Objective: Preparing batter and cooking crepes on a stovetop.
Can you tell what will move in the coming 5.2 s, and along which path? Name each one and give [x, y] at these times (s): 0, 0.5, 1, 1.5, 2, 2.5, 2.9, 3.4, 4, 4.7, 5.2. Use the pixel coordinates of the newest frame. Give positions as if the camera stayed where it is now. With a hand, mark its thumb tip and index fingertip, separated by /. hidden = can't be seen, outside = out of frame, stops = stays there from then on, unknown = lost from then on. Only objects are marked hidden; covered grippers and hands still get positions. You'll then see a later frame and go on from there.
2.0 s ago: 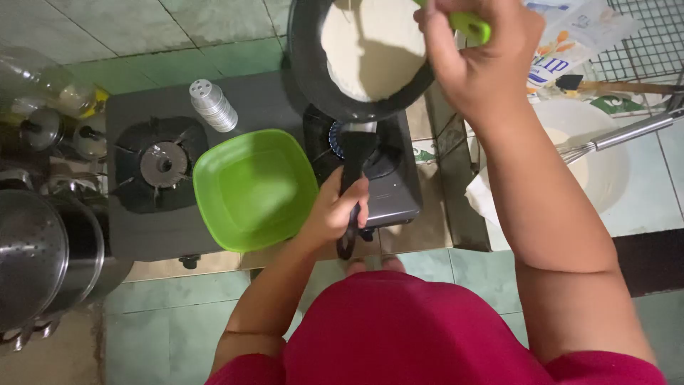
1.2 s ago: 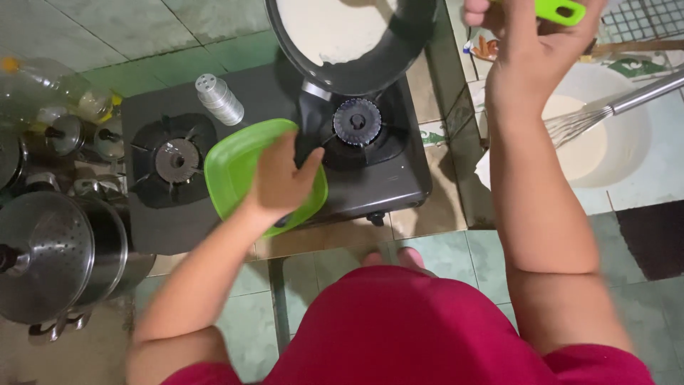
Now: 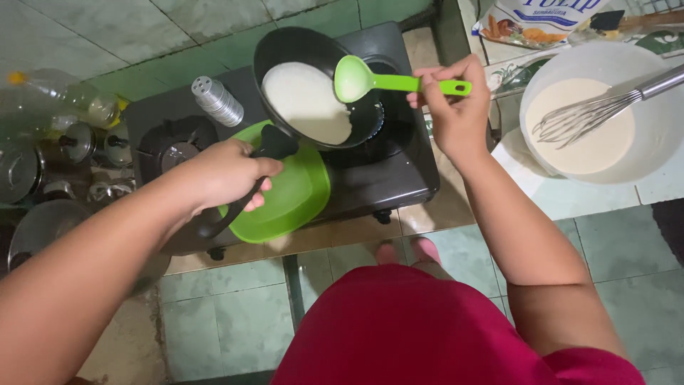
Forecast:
black frying pan: [314, 93] [319, 120] [329, 121] [338, 120] [351, 98] [352, 72] [349, 85] [349, 99] [356, 107] [350, 106] [350, 106]
green plastic ladle: [395, 82] [381, 95] [379, 92] [385, 83] [414, 49] [422, 58] [420, 86] [641, 122] outside [665, 154] [665, 154]
white paper tissue: [515, 160] [515, 160] [515, 160] [515, 160] [515, 160] [515, 160] [515, 160] [515, 160] [515, 160] [515, 160] [540, 208]
left hand: [279, 167]/[267, 182] [293, 178]/[282, 195] [310, 185]/[304, 198] [316, 182]/[317, 196] [340, 180]/[341, 187] [367, 170]/[362, 179] [361, 174]/[358, 184] [360, 178]/[356, 187] [379, 199]/[366, 193] [573, 212]/[567, 194] [552, 213]/[557, 203]
right hand: [428, 77]/[442, 74] [402, 109]/[404, 107] [396, 110]/[399, 105] [403, 107]/[404, 99] [446, 42]/[463, 45] [457, 75]/[472, 85] [452, 99]/[464, 110] outside outside outside [681, 208]/[656, 202]

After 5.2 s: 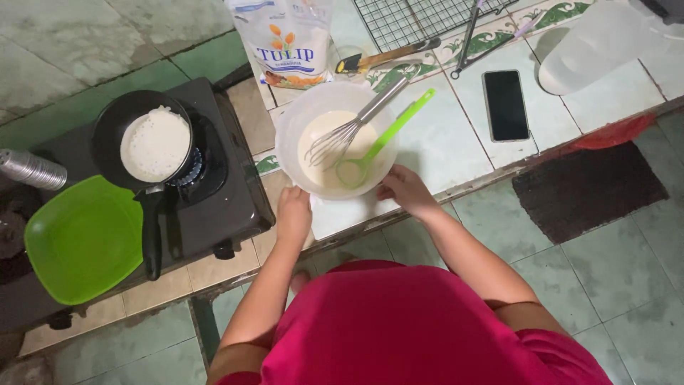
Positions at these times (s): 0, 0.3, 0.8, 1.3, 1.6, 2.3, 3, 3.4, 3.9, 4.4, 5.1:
white paper tissue: [310, 199] [336, 221] [416, 181] [418, 89] [405, 82] [404, 96] [403, 114] [403, 108] [399, 110] [402, 119] [414, 90]
left hand: [305, 201]/[309, 192] [317, 227]/[325, 212] [402, 209]/[413, 185] [414, 118]/[414, 102] [410, 110]/[407, 100] [422, 139]/[425, 122] [176, 229]/[161, 236] [167, 227]/[157, 241] [163, 224]/[150, 235] [352, 210]/[357, 207] [428, 172]/[436, 164]
right hand: [383, 176]/[376, 175] [380, 198]/[375, 193] [427, 175]/[430, 160] [434, 76]/[427, 78] [415, 86]/[413, 75] [407, 108]/[398, 94] [405, 108]/[394, 98] [407, 107]/[396, 98] [404, 110]/[393, 99] [414, 113]/[403, 108] [417, 83]/[416, 80]

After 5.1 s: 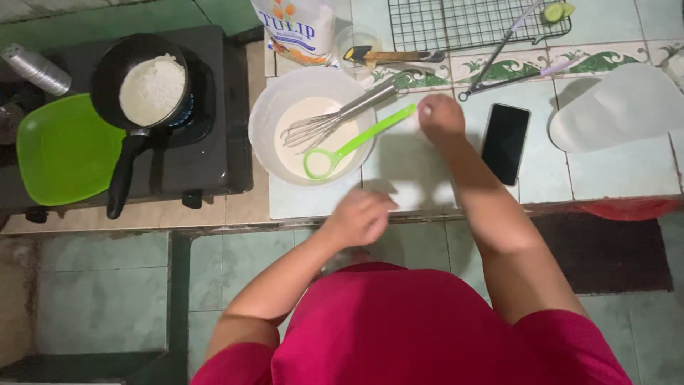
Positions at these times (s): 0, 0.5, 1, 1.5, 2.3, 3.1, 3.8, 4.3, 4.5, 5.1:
green plastic ladle: [357, 141] [360, 132] [363, 128] [269, 98] [282, 99] [282, 100] [289, 100] [293, 102] stops
metal whisk: [342, 114] [345, 107] [360, 76] [342, 114] [343, 117] [339, 100] [344, 105] [335, 102] [354, 97] [343, 119]
white paper tissue: [424, 110] [414, 121] stops
white plastic mixing bowl: [313, 126] [313, 126] [313, 126] [303, 114] [296, 112] [292, 114] [300, 119] stops
left hand: [383, 215]/[391, 210] [354, 164]/[359, 144] [360, 126]/[363, 117] [231, 93]/[226, 85] [248, 102]/[241, 91] [250, 103]/[238, 91] [255, 102]/[252, 94] [263, 103]/[258, 96] stops
right hand: [424, 106]/[425, 104] [386, 85]/[387, 97] [386, 37]/[387, 31] [401, 49]/[391, 76] [397, 56]/[386, 77] [398, 49]/[386, 75] [406, 38]/[392, 71] [387, 38]/[380, 63] [394, 25]/[390, 59] [384, 49]/[380, 77]

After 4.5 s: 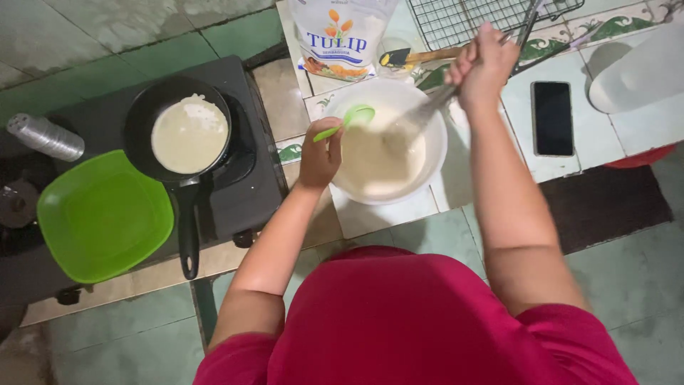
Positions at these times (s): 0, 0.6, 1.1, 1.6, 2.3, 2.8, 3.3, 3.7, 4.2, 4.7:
green plastic ladle: [342, 124] [344, 120] [335, 117] [330, 123] [328, 120] [327, 124] [326, 127] [330, 127] stops
metal whisk: [433, 105] [424, 129] [423, 114] [411, 166] [410, 163] [419, 154] [418, 161] [418, 154] [420, 156] [436, 151]
right hand: [480, 27]/[472, 61] [468, 52]/[464, 80] [485, 52]/[471, 88] [454, 178]/[459, 160] [439, 201]/[448, 191] [444, 195]/[453, 179] [444, 203]/[454, 180] [442, 194]/[452, 172] [444, 196]/[453, 174] [458, 191]/[467, 167]

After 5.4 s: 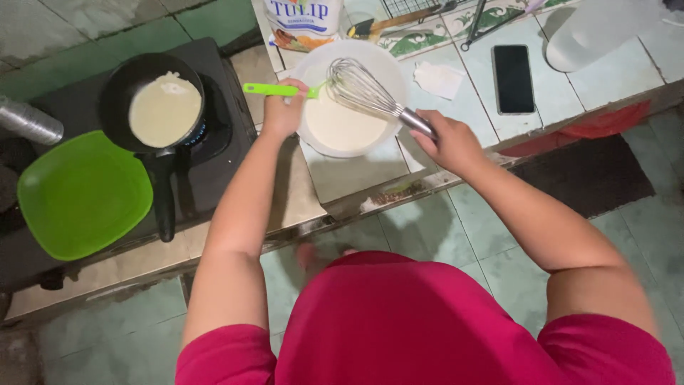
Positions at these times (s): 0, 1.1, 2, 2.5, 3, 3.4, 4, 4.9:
metal whisk: [387, 102] [383, 96] [389, 91] [392, 101] [391, 104] [405, 87] [391, 100] [398, 103]
right hand: [413, 135]/[419, 112] [409, 128]/[415, 107] [417, 130]/[422, 107] [438, 113]/[433, 112] [420, 141]/[424, 112] [433, 129]/[432, 116] [420, 143]/[425, 129] [423, 142]/[426, 123]

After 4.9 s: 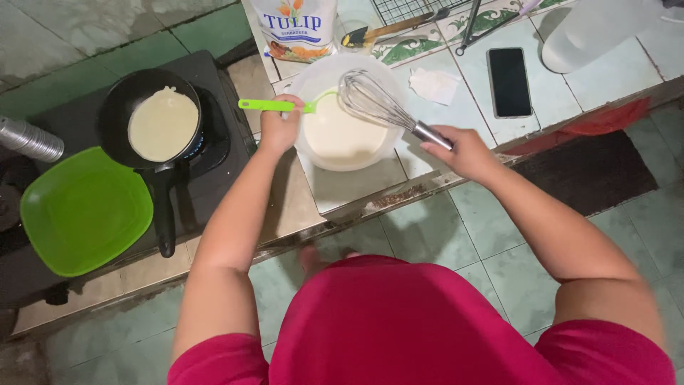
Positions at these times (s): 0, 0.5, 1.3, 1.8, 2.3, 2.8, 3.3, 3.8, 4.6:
black frying pan: [151, 126] [151, 126] [151, 126] [151, 126] [151, 126] [151, 126] [151, 126] [151, 126] [144, 113]
green plastic ladle: [289, 106] [288, 105] [289, 104] [288, 104] [290, 104] [290, 103] [322, 106] [354, 77] [407, 66]
metal whisk: [398, 112] [398, 117] [395, 119] [411, 112] [455, 111] [432, 84] [420, 60] stops
white plastic mixing bowl: [347, 111] [347, 112] [346, 111] [346, 110] [345, 110] [345, 111] [339, 113] [336, 95] [336, 95]
left hand: [298, 109]/[300, 105] [298, 108]/[299, 104] [299, 107]/[300, 104] [299, 106]/[299, 103] [300, 106]/[301, 104] [301, 107]/[301, 103] [329, 115]/[329, 98] [179, 153]/[174, 148] [186, 178]/[195, 183]
right hand: [424, 149]/[426, 130] [421, 154]/[424, 132] [417, 159]/[420, 130] [432, 151]/[435, 127] [462, 139]/[466, 132] [433, 113]/[443, 113] [362, 115]/[369, 67] [382, 52]/[381, 48] [455, 87]/[468, 89]

